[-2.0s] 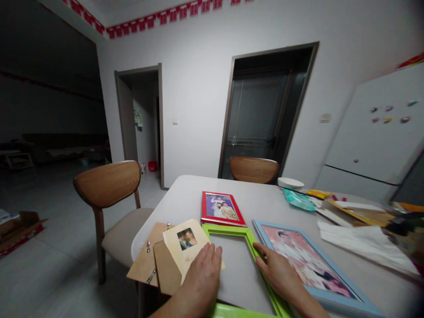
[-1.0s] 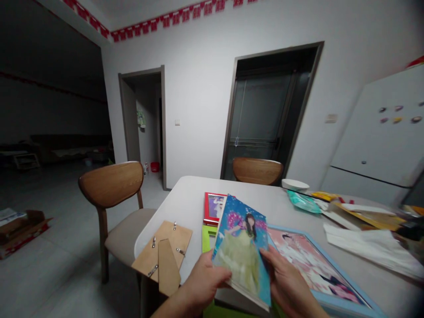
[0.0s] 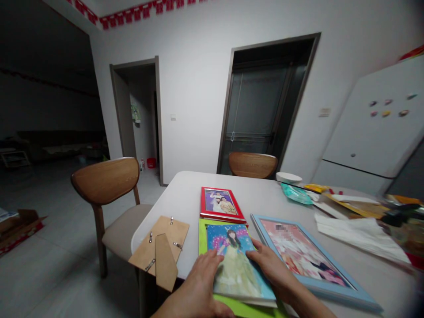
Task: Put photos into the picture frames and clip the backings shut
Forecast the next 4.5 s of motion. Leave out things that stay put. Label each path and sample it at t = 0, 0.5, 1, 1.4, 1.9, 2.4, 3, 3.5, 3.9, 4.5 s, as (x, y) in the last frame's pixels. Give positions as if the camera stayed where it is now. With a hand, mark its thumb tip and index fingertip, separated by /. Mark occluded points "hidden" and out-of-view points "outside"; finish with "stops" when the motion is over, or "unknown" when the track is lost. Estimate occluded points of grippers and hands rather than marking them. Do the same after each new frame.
brown backing board with stand and clips: (161, 248) (161, 248) (161, 248) (167, 242) (167, 244) (229, 262) (228, 256) stops
left hand: outside/(221, 257) outside/(228, 268) (169, 289)/(174, 246) (166, 291)/(172, 250) (154, 268)/(158, 244) (223, 309)/(213, 259) outside/(224, 291) (217, 309)/(222, 291) (213, 303)/(220, 285) (217, 307)/(219, 283)
right hand: (247, 253)/(234, 236) (244, 248)/(240, 231) (234, 255)/(229, 243) (172, 267)/(174, 244) (180, 264)/(177, 240) (256, 286)/(243, 268) (247, 278)/(236, 266) (232, 278)/(228, 280) (244, 292)/(226, 291) (249, 250)/(245, 255)

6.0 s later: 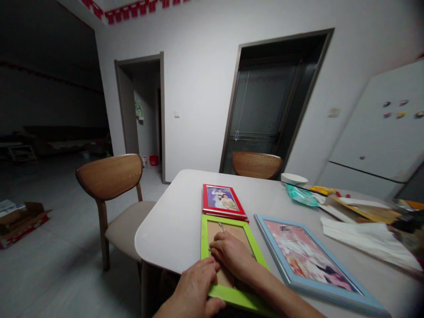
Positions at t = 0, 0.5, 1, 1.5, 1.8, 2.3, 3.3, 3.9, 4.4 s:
lime green picture frame: (233, 257) (233, 257) (234, 258) (266, 242) (301, 238) (310, 248) (258, 249) (228, 254) (226, 255)
girl's photo stacked with beige paper inserts: hidden hidden hidden (258, 231) (293, 236) (304, 247) hidden hidden hidden
brown backing board with stand and clips: (233, 256) (233, 256) (233, 256) hidden hidden hidden (257, 247) (229, 253) (226, 253)
left hand: (220, 309)/(222, 274) (217, 311)/(221, 277) (241, 310)/(239, 283) (261, 251)/(256, 245) (279, 248)/(262, 219) (291, 278)/(288, 252) (298, 297)/(309, 284) (234, 310)/(223, 260) (219, 311)/(219, 274)
right hand: (215, 245)/(217, 254) (221, 223)/(223, 225) (237, 220)/(235, 222) (256, 246)/(244, 237) (311, 242)/(310, 230) (332, 247)/(325, 233) (283, 253)/(257, 245) (253, 262)/(248, 250) (244, 248)/(239, 250)

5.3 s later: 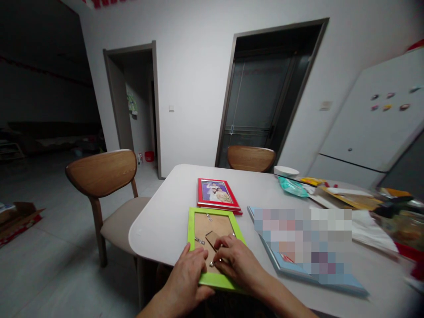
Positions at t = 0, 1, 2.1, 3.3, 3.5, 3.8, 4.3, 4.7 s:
lime green picture frame: (219, 246) (219, 246) (224, 251) (232, 247) (233, 245) (235, 247) (230, 243) (232, 249)
girl's photo stacked with beige paper inserts: hidden hidden hidden (231, 242) (231, 239) (227, 241) (223, 233) (198, 223)
brown backing board with stand and clips: (219, 244) (219, 244) (217, 234) (166, 235) stops
left hand: (210, 295)/(212, 262) (211, 297)/(213, 262) (205, 250)/(199, 227) (250, 285)/(246, 249) (240, 265)/(246, 241) (191, 237)/(187, 210) (239, 266)/(239, 231) (190, 215)/(192, 202)
right hand: (219, 262)/(216, 267) (212, 219)/(211, 222) (222, 238)/(216, 228) (247, 230)/(248, 215) (248, 228)/(245, 213) (248, 233)/(248, 218) (244, 229)/(239, 210) (247, 236)/(247, 221)

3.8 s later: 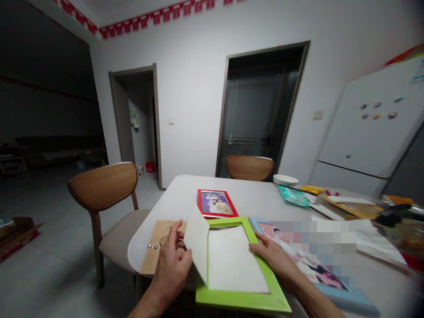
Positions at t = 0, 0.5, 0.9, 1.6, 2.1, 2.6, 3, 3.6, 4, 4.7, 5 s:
lime green picture frame: (235, 261) (229, 257) (232, 263) (226, 263) stops
girl's photo stacked with beige paper inserts: (222, 254) (220, 245) (195, 236) (222, 243) (239, 261) (228, 258) (228, 262) (227, 258) (227, 258) hidden hidden
brown backing board with stand and clips: (166, 248) (166, 248) (166, 248) (166, 248) (166, 248) (166, 248) (166, 248) (165, 246) (202, 247) (227, 258) (227, 260)
left hand: (190, 250)/(185, 223) (238, 281)/(237, 244) (189, 228)/(190, 214) (203, 240)/(194, 225) (212, 289)/(210, 256) outside/(217, 271) (198, 299)/(198, 258) (156, 276)/(161, 257) (202, 279)/(201, 258) (225, 295)/(226, 285) outside/(224, 283)
right hand: (248, 246)/(248, 230) (242, 241)/(238, 221) (247, 249)/(247, 233) (236, 236)/(231, 228) (244, 244)/(235, 232) (235, 239)/(229, 230) (234, 246)/(230, 236) (172, 268)/(170, 251) (221, 265)/(210, 250) (242, 280)/(234, 269) (242, 268)/(236, 262)

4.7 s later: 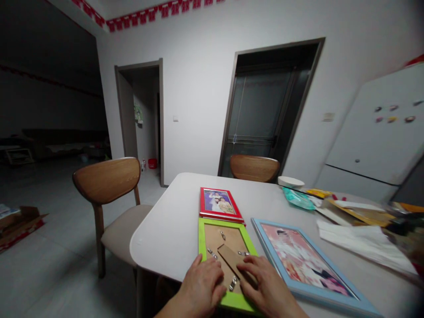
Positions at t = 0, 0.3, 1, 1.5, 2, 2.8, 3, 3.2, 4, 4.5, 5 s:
left hand: (226, 294)/(227, 284) outside/(225, 282) outside/(225, 283) outside/(224, 281) outside/(225, 283) outside/(222, 288) (224, 314)/(223, 275) (222, 313)/(222, 273) outside/(223, 280) (225, 317)/(222, 281) (224, 317)/(222, 285)
right hand: (244, 279)/(236, 269) (244, 268)/(238, 261) (246, 253)/(241, 255) (242, 247)/(239, 252) (246, 253)/(244, 262) (218, 230)/(219, 234) (217, 227)/(220, 229) (217, 227)/(220, 228) (211, 253)/(206, 256) (225, 272)/(223, 282) (239, 298)/(228, 299)

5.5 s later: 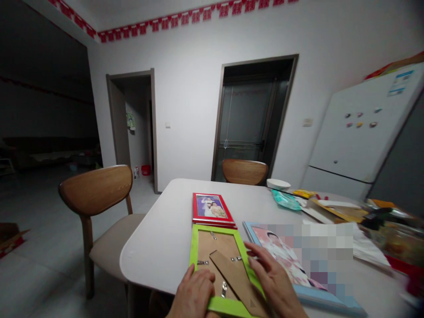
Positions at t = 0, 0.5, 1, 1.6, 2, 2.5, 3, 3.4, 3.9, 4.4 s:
lime green picture frame: (222, 268) (250, 250) (295, 253) (296, 255) (292, 257) stops
girl's photo stacked with beige paper inserts: hidden (254, 248) (295, 252) (297, 254) (291, 256) stops
red frame with purple wedding photo: (211, 208) (211, 208) (211, 208) (212, 207) (210, 216) (224, 240) (213, 267) (208, 267) stops
left hand: (219, 317)/(217, 296) (261, 277)/(234, 236) (282, 279)/(277, 255) (224, 229)/(220, 218) (217, 231)/(215, 225) (216, 233)/(210, 214) (192, 263)/(188, 237) (186, 268)/(185, 244) stops
right hand: (250, 257)/(244, 245) (262, 248)/(258, 238) (310, 240)/(304, 230) (253, 232)/(250, 220) (225, 221)/(225, 215) (238, 238)/(232, 223) (190, 305)/(181, 277) (208, 274)/(200, 259) (227, 254)/(222, 260) (191, 251)/(193, 257)

